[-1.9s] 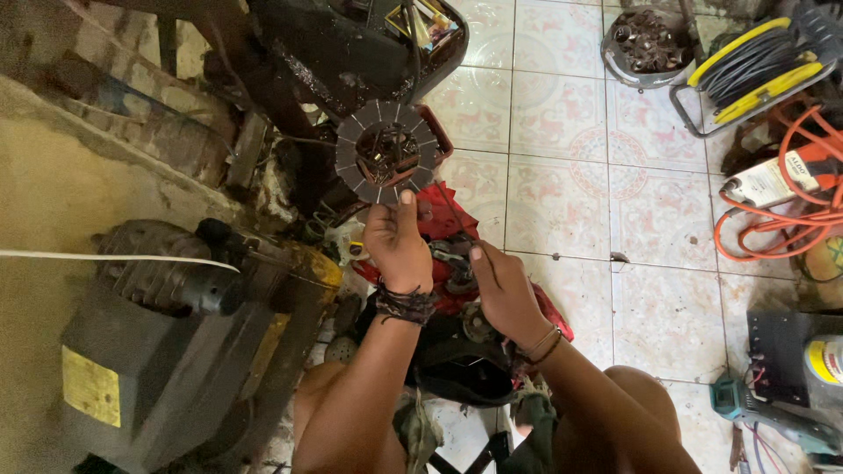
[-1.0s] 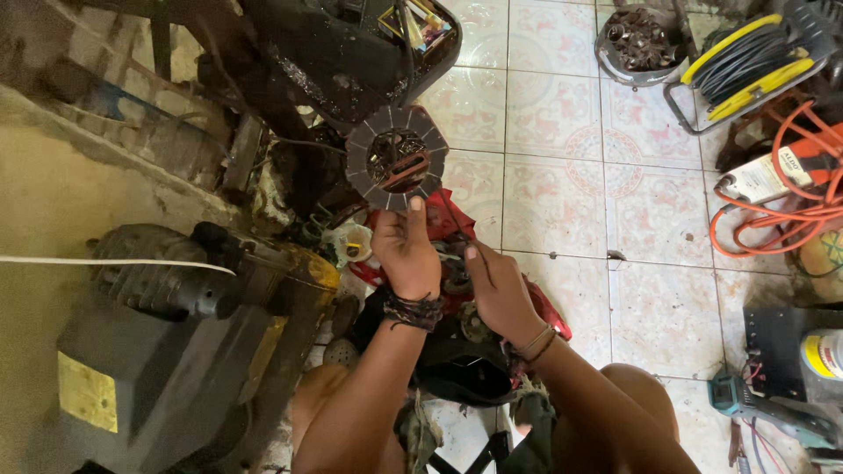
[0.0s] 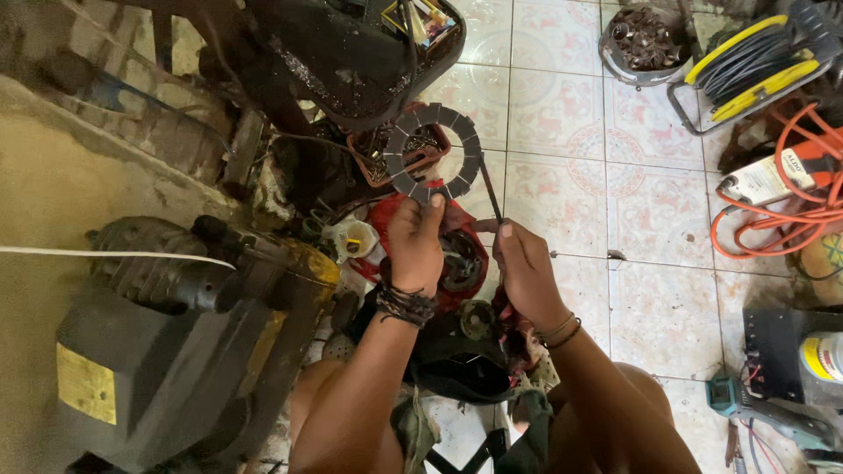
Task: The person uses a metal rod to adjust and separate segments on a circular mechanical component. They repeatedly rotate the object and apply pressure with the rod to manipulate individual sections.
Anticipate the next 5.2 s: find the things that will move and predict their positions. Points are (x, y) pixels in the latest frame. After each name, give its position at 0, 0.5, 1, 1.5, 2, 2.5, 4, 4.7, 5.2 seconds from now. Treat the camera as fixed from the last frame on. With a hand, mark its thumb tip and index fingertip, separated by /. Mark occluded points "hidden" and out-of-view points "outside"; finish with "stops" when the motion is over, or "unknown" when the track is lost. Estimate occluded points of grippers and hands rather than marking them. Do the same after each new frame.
dark segmented clutch ring: (432, 154) (431, 151) (425, 147) (435, 152) (391, 141) (400, 146) (430, 154) (505, 177) (501, 177)
thin metal hacksaw blade: (503, 226) (490, 234) (487, 235) (484, 231) (479, 233) (480, 233) (507, 223) (545, 214) (542, 213)
left hand: (430, 201)/(440, 213) (425, 187)/(436, 197) (414, 193)/(428, 207) (425, 197)/(433, 210) (397, 187)/(414, 195) (403, 193)/(419, 199) (425, 194)/(434, 208) (457, 206)/(461, 212) (479, 228)/(468, 230)
right hand: (510, 221)/(477, 231) (500, 233)/(482, 253) (495, 234)/(492, 267) (492, 235)/(485, 260) (491, 231)/(480, 265) (488, 233)/(478, 270) (500, 217)/(473, 214) (539, 205)/(516, 201) (536, 204)/(514, 198)

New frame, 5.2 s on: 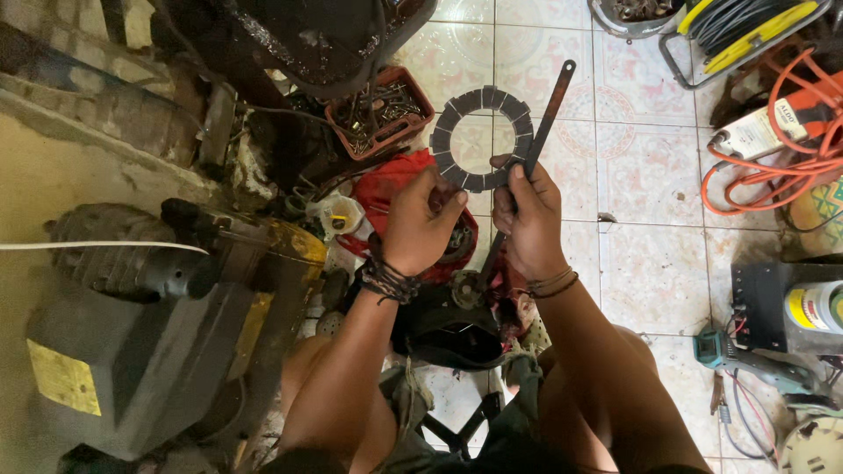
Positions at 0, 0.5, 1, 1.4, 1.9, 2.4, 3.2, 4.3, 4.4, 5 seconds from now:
dark segmented clutch ring: (482, 138) (482, 139) (463, 132) (452, 131) (433, 121) (435, 123) (422, 119) (375, 108) (379, 111) (375, 120)
thin metal hacksaw blade: (526, 175) (522, 178) (514, 166) (487, 173) (478, 179) (474, 183) (473, 190) (478, 187) (475, 189) (467, 194)
left hand: (461, 194)/(450, 197) (462, 191)/(450, 197) (445, 176)/(446, 165) (434, 179)/(436, 185) (426, 172)/(429, 171) (425, 172)/(424, 169) (414, 162)/(414, 163) (374, 169)/(372, 168) (399, 159)/(389, 142) (397, 165)/(390, 149)
right hand: (519, 166)/(497, 160) (516, 167)/(494, 163) (508, 167)/(488, 170) (497, 177)/(471, 190) (486, 180)/(464, 196) (482, 186)/(476, 215) (480, 193)/(474, 212) (481, 186)/(463, 214) (480, 187)/(457, 214) (469, 193)/(455, 224)

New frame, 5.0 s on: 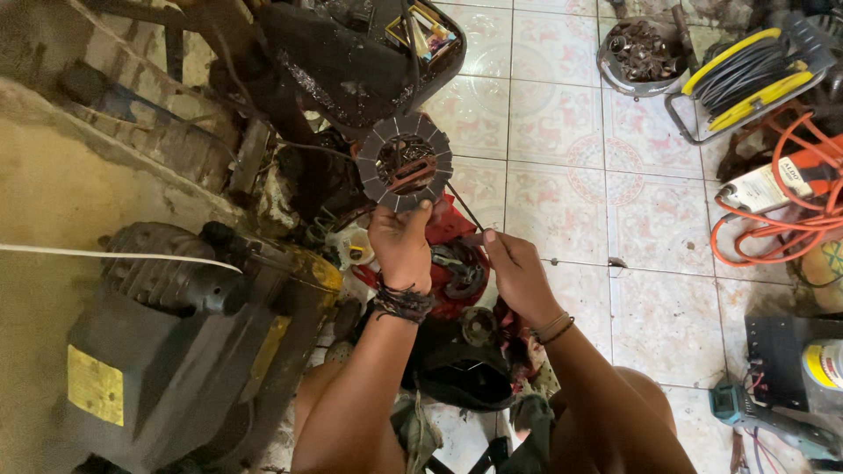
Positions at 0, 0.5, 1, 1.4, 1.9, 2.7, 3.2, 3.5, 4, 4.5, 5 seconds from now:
dark segmented clutch ring: (404, 162) (418, 172) (420, 174) (392, 163) (483, 184) (476, 182) (466, 179) (458, 176) (442, 170) (413, 159) (405, 156)
thin metal hacksaw blade: (486, 233) (485, 233) (482, 231) (484, 231) (545, 219) (535, 221) (504, 228) (501, 229) (499, 231) (506, 229) (491, 232)
left hand: (423, 203)/(416, 189) (437, 213)/(426, 195) (443, 209)/(429, 200) (425, 195)/(414, 191) (473, 225)/(470, 215) (479, 222)/(482, 217) (464, 214)/(468, 208) (458, 215)/(462, 209) (436, 206)/(442, 194) (418, 200)/(419, 186) (410, 209)/(405, 196)
right hand: (488, 232)/(473, 260) (494, 237)/(477, 253) (493, 231)/(470, 248) (489, 230)/(470, 247) (527, 210)/(516, 203) (515, 215)/(504, 216) (509, 224)/(507, 259) (506, 229)/(508, 260) (506, 230)/(508, 259) (513, 230)/(514, 256) (493, 224)/(497, 268)

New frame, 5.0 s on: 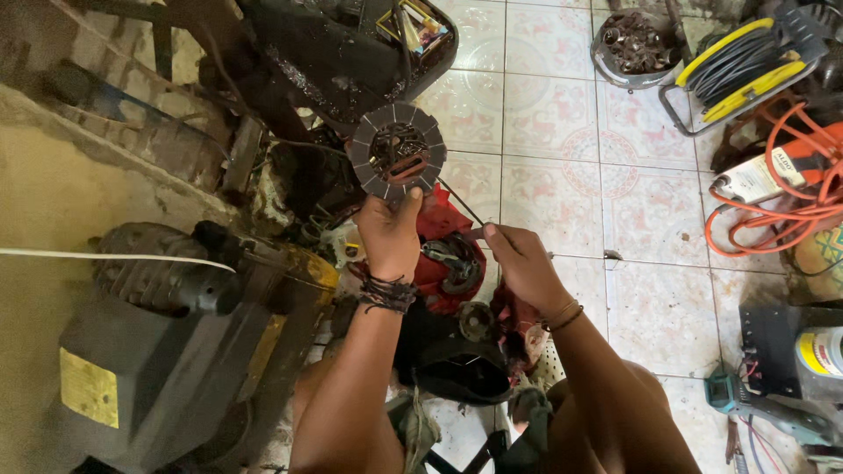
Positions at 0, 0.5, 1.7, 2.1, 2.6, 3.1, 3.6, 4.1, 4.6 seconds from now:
dark segmented clutch ring: (398, 151) (402, 155) (383, 156) (402, 156) (417, 164) (451, 174) (404, 155) (487, 195) (492, 184)
thin metal hacksaw blade: (485, 226) (486, 226) (482, 226) (490, 225) (487, 224) (496, 220) (501, 215) (529, 214) (526, 216)
left hand: (404, 205)/(399, 191) (415, 196)/(408, 178) (410, 194)/(394, 173) (416, 201)/(410, 188) (431, 199)/(426, 185) (454, 213)/(457, 208) (422, 186)/(415, 168) (467, 225)/(471, 227) (480, 222)/(480, 245)
right hand: (487, 218)/(492, 262) (487, 219)/(490, 261) (489, 231)/(477, 247) (495, 223)/(477, 232) (494, 229)/(481, 244) (500, 219)/(476, 238) (507, 216)/(489, 226) (513, 213)/(497, 216) (516, 208)/(500, 212)

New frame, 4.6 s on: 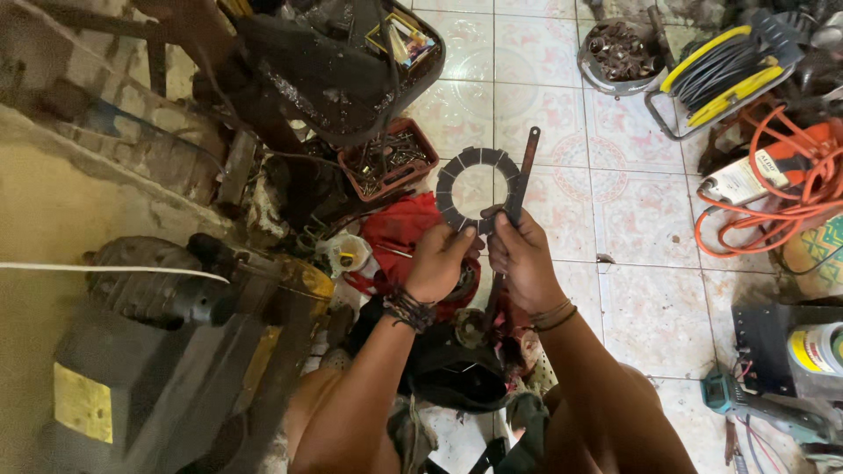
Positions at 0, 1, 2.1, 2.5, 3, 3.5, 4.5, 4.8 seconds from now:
dark segmented clutch ring: (478, 191) (467, 185) (399, 157) (403, 158) (421, 167) (364, 149) (450, 203) (443, 200)
thin metal hacksaw blade: (511, 221) (478, 231) (469, 240) (469, 240) (471, 237) (479, 232) (511, 222) (496, 226)
left hand: (468, 228)/(469, 251) (455, 223)/(448, 249) (392, 198)/(411, 205) (400, 201)/(413, 214) (410, 211)/(423, 223) (376, 186)/(385, 174) (471, 230)/(472, 221) (465, 224)/(465, 216)
right hand: (501, 214)/(486, 218) (484, 233)/(479, 262) (474, 242)/(471, 267) (476, 242)/(470, 261) (478, 240)/(471, 263) (488, 231)/(478, 247) (520, 211)/(499, 247) (505, 219)/(495, 258)

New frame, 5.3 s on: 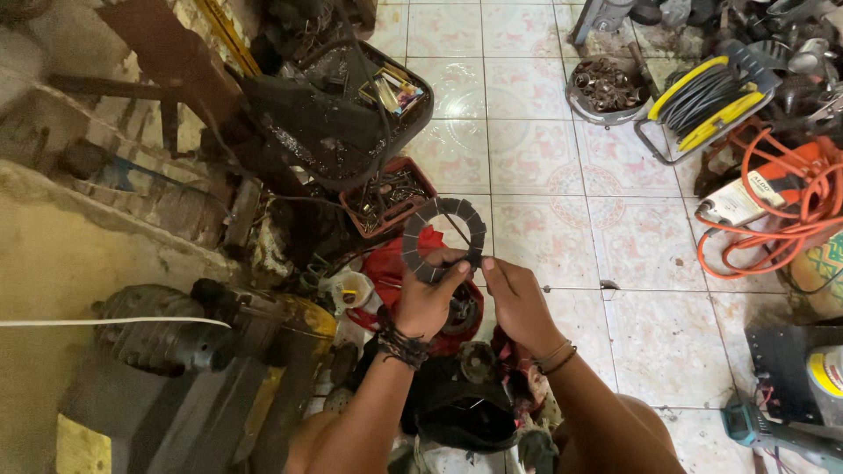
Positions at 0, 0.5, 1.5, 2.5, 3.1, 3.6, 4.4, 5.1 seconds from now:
dark segmented clutch ring: (443, 240) (444, 241) (369, 220) (453, 256) (457, 220) (441, 215) (419, 206) (379, 197)
thin metal hacksaw blade: (483, 259) (484, 261) (473, 272) (504, 264) (507, 252) (475, 265) stops
left hand: (467, 264)/(466, 258) (466, 262)/(466, 258) (397, 236)/(401, 236) (459, 286)/(459, 278) (449, 265)/(452, 281) (440, 252)/(445, 262) (419, 240)/(426, 256) (389, 236)/(397, 249)
right hand: (490, 256)/(489, 296) (490, 261)/(488, 295) (477, 271)/(478, 301) (490, 259)/(474, 262) (502, 252)/(484, 256) (479, 264)/(480, 298) (481, 270)/(474, 293) (482, 267)/(485, 296)

